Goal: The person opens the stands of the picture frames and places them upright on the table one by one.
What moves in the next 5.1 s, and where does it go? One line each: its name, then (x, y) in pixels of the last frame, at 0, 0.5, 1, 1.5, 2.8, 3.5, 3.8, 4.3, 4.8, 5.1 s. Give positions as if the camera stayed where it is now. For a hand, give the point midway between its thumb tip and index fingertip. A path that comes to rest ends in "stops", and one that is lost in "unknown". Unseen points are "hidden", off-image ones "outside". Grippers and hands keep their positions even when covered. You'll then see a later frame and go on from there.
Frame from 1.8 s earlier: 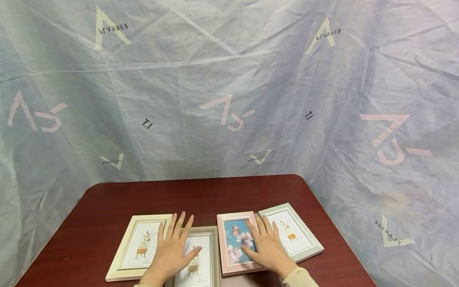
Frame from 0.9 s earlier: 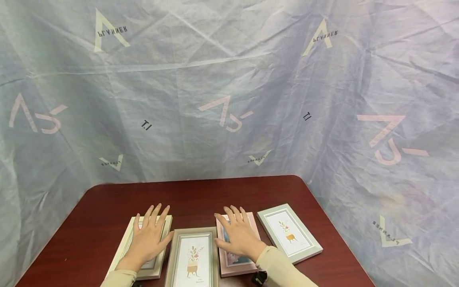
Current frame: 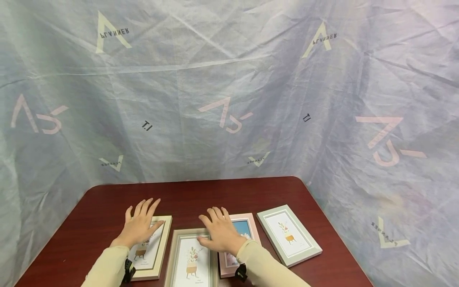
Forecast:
cream picture frame with plant print: (143, 246) (143, 246) (143, 246) (143, 246) (144, 241) (144, 240) (144, 240) (143, 240) (145, 236) (147, 231)
left hand: (161, 211) (156, 209) (150, 216) (150, 220) (150, 212) (148, 209) (148, 208) (147, 208) (148, 205) (152, 198)
right hand: (199, 228) (194, 232) (191, 238) (189, 243) (201, 229) (216, 225) (221, 225) (225, 228) (225, 228) (227, 226)

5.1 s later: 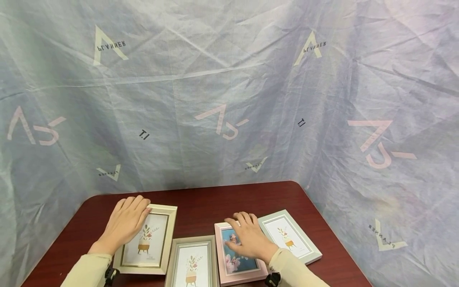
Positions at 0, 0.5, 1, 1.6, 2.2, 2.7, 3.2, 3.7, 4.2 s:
cream picture frame with plant print: (145, 239) (157, 232) (174, 234) (182, 231) (188, 220) (197, 219) (204, 221) (209, 223) (211, 226)
left hand: (150, 206) (163, 201) (185, 206) (190, 207) (186, 213) (186, 218) (189, 222) (193, 225) (198, 227)
right hand: (226, 232) (230, 225) (235, 222) (237, 221) (240, 217) (243, 217) (246, 216) (238, 214) (225, 213)

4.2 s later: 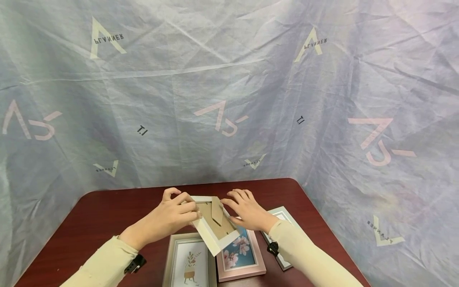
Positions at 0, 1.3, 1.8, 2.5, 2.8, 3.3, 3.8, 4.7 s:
right hand: (225, 210) (217, 211) (219, 209) (221, 207) (221, 208) (220, 207) (230, 203) (240, 201)

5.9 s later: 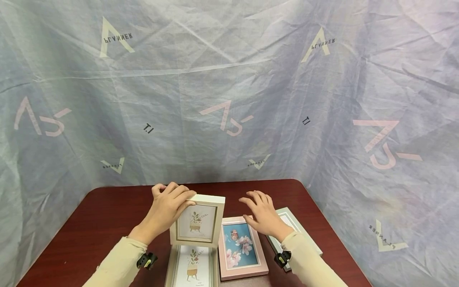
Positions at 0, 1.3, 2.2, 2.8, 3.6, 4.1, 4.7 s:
cream picture frame with plant print: (196, 222) (197, 227) (200, 225) (204, 206) (205, 190) (206, 192) (208, 195)
left hand: (195, 199) (195, 200) (198, 199) (201, 183) (202, 171) (205, 175) (207, 177)
right hand: (242, 209) (228, 221) (224, 223) (226, 203) (225, 187) (225, 191) (226, 193)

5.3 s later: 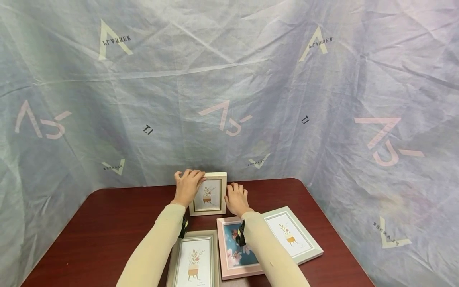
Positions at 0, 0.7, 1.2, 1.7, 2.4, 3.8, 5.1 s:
left hand: (206, 177) (206, 177) (205, 176) (204, 176) (204, 175) (201, 188) (191, 226)
right hand: (226, 192) (225, 191) (224, 191) (224, 193) (224, 195) (230, 204) (228, 223)

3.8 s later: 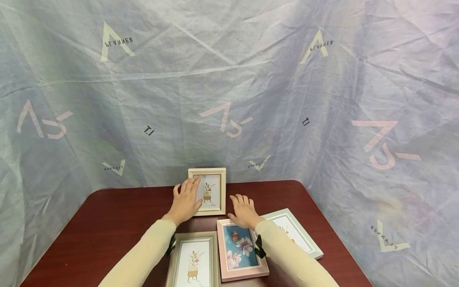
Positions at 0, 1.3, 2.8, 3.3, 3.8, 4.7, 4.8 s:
gray picture frame with plant print: (193, 267) (193, 267) (193, 265) (192, 260) (191, 255) (190, 239) (191, 235)
left hand: (201, 189) (192, 227) (190, 238) (187, 229) (188, 222) (187, 206) (187, 203)
right hand: (230, 205) (228, 224) (227, 235) (231, 229) (233, 224) (236, 216) (237, 214)

